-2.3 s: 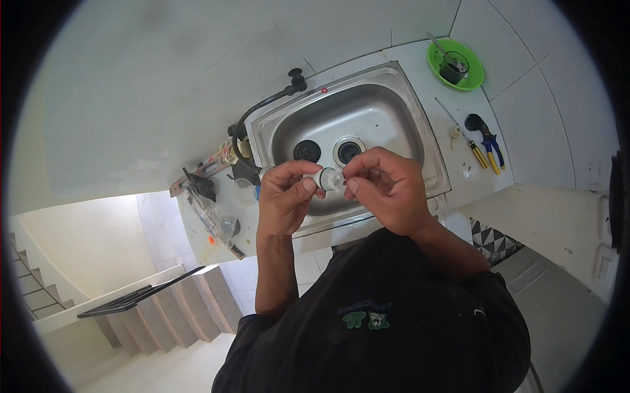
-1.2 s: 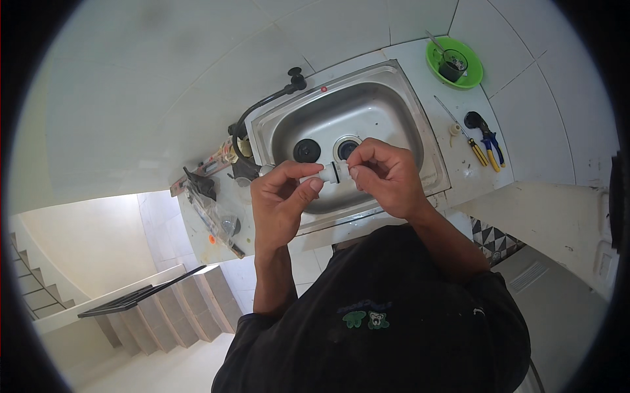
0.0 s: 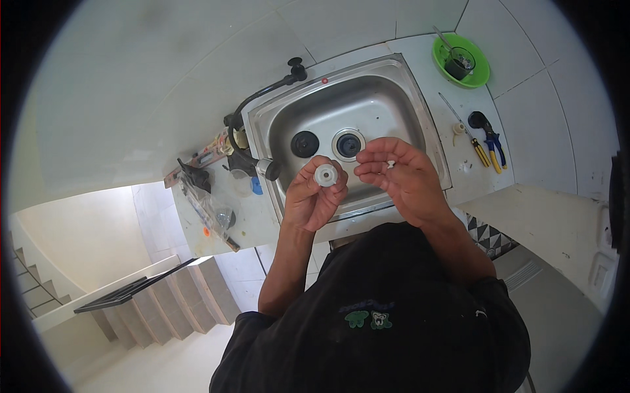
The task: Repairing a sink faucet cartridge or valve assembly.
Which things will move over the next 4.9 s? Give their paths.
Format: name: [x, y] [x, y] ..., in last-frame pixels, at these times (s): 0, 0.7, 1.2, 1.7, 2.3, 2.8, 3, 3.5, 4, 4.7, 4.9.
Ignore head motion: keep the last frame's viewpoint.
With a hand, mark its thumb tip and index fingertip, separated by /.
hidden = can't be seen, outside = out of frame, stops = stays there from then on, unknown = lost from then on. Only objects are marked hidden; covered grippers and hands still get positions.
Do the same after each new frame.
white faucet cartridge with black O-ring: [326, 176] [331, 187] [327, 176] [332, 182] [334, 177] [339, 175] [344, 182] [346, 182] [344, 175] stops
small white plastic valve insert: [391, 163] [389, 163] [388, 163] [389, 176] hidden hidden hidden hidden [367, 168] [378, 164] [378, 164]
left hand: [312, 177]/[327, 162] [314, 182]/[331, 175] [312, 178]/[327, 165] [317, 177]/[331, 167] [321, 182]/[328, 165] [326, 176]/[327, 166] [329, 182]/[330, 173] [325, 193]/[332, 178] [325, 184]/[327, 173] stops
right hand: [384, 166]/[369, 143] [388, 163]/[377, 162] [385, 168]/[374, 157] [390, 178]/[382, 153] [384, 180]/[377, 167] [365, 180]/[357, 157] [346, 199]/[343, 166] [341, 205]/[341, 167] [362, 187]/[354, 154] [381, 176]/[372, 151] [382, 176]/[371, 155]

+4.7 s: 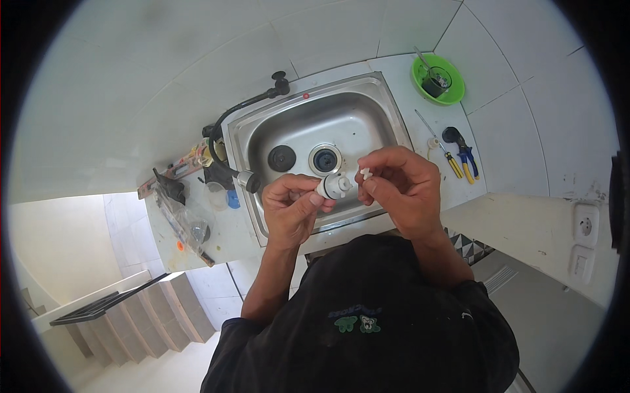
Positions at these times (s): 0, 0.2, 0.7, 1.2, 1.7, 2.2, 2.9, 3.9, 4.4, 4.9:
white faucet cartridge with black O-ring: [333, 187] [335, 185] [336, 191] [339, 190] [344, 191] [345, 190] [341, 193] [342, 198] [339, 184] [338, 179]
small white plastic valve insert: [366, 174] [367, 173] [354, 188] [360, 185] [364, 185] [366, 183] [364, 189] [365, 193] [359, 174] [353, 165]
right hand: [369, 185]/[362, 162] [370, 185]/[361, 165] [361, 199]/[351, 177] [364, 192]/[355, 173] [371, 191]/[366, 177] [373, 183]/[370, 176] [369, 193]/[373, 184] [369, 201]/[371, 187] [374, 180]/[367, 167] [373, 171]/[361, 160]

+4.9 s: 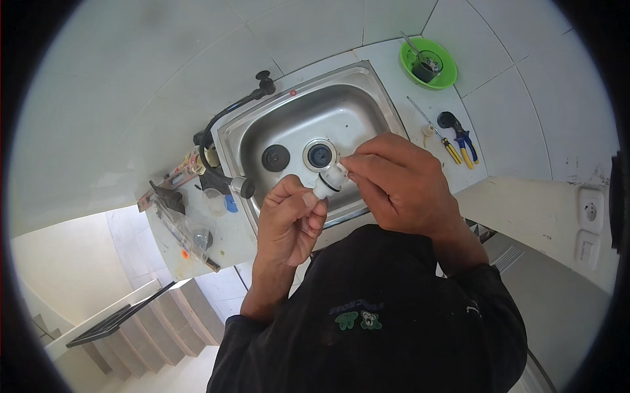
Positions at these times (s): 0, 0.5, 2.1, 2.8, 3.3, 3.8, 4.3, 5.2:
white faucet cartridge with black O-ring: [328, 183] [327, 184] [323, 193] [313, 192] [315, 164] [319, 168] [319, 169] [303, 188]
left hand: [307, 192]/[301, 197] [308, 198]/[300, 201] [308, 193]/[312, 182] [310, 206]/[312, 188] [318, 191]/[306, 183] [315, 190]/[303, 183] [309, 188]/[312, 188] [306, 193]/[299, 183]
right hand: [363, 172]/[349, 163] [352, 194]/[343, 165] [322, 203]/[324, 175] [313, 204]/[318, 187] [323, 172]/[323, 148] [329, 177]/[328, 155] [326, 183]/[328, 159] [303, 201]/[301, 171]

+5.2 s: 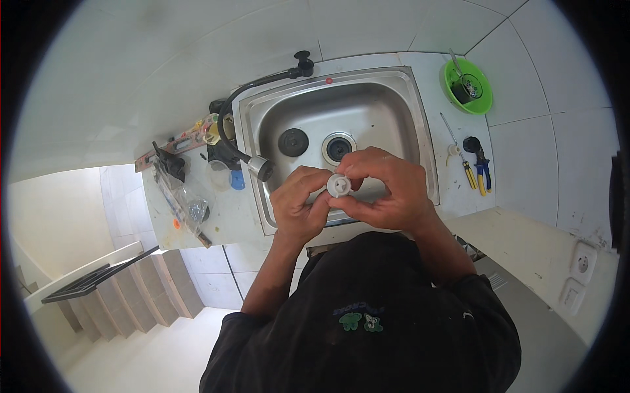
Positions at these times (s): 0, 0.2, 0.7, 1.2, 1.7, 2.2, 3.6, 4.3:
white faucet cartridge with black O-ring: [339, 186] [338, 188] [337, 186] [337, 184] [335, 182] [320, 180] [323, 162] [333, 176]
small white valve disc: hidden hidden hidden hidden hidden hidden [354, 145] [362, 165]
left hand: [336, 190]/[332, 179] [334, 190]/[330, 180] [330, 185]/[331, 175] [333, 187]/[328, 177] [331, 187]/[325, 177] [324, 188]/[319, 177] [329, 169]/[322, 155] [334, 180]/[326, 165]
right hand: [337, 200]/[347, 170] [335, 202]/[344, 169] [337, 195]/[341, 164] [332, 194]/[340, 161] [331, 195]/[335, 157] [332, 170]/[330, 139] [362, 146]/[348, 132] [365, 178]/[362, 157]

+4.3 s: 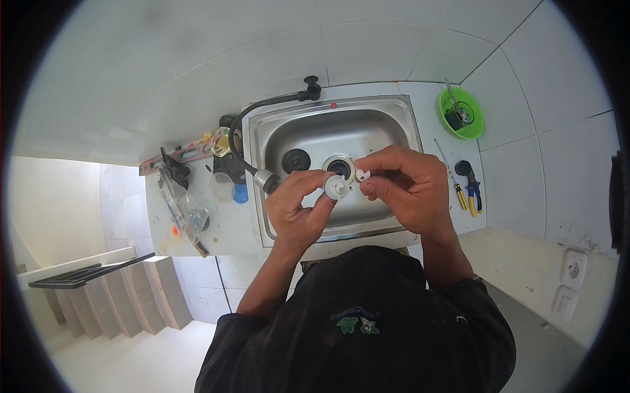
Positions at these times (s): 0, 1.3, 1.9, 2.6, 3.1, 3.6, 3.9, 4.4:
white faucet cartridge with black O-ring: [336, 187] [336, 197] [318, 196] [336, 205] [334, 188] [339, 189] stops
small white valve disc: [362, 175] [360, 190] [356, 189] [347, 190] [359, 176] [352, 184] stops
left hand: [336, 191]/[330, 176] [326, 190]/[322, 180] [338, 204]/[320, 188] [340, 204]/[329, 192] [336, 194]/[328, 185] [333, 193]/[327, 183] [336, 197]/[330, 185] [335, 199]/[326, 189]
right hand: [365, 186]/[362, 168] [370, 196]/[364, 182] [365, 194]/[362, 184] [357, 197]/[351, 185] [361, 185]/[361, 171] [359, 194]/[358, 177] [359, 198]/[357, 180] [362, 201]/[359, 180]

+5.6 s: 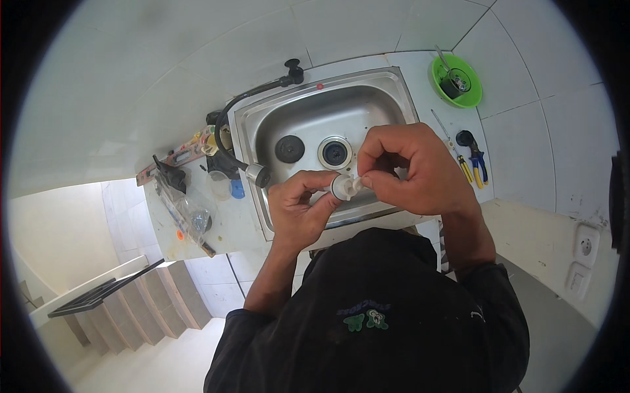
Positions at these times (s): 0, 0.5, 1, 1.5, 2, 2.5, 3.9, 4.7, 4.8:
white faucet cartridge with black O-ring: [342, 188] [340, 196] [342, 195] [340, 195] [338, 180] [349, 160] [349, 160] [339, 176] [339, 176]
small white valve disc: [355, 185] [350, 202] [352, 199] hidden hidden hidden hidden hidden hidden
left hand: [341, 193]/[334, 180] [340, 193]/[337, 177] [330, 191]/[335, 178] [339, 198]/[337, 184] [339, 194]/[333, 180] [342, 181]/[332, 172] [336, 180]/[346, 187] [339, 185]/[330, 159] [337, 186]/[328, 159]
right hand: [373, 181]/[374, 174] [372, 200]/[372, 195] [371, 196]/[373, 195] [376, 203]/[378, 185] [349, 197]/[350, 179] [353, 171]/[360, 146] [348, 172]/[354, 147] [344, 187]/[349, 169] [342, 189]/[349, 166]

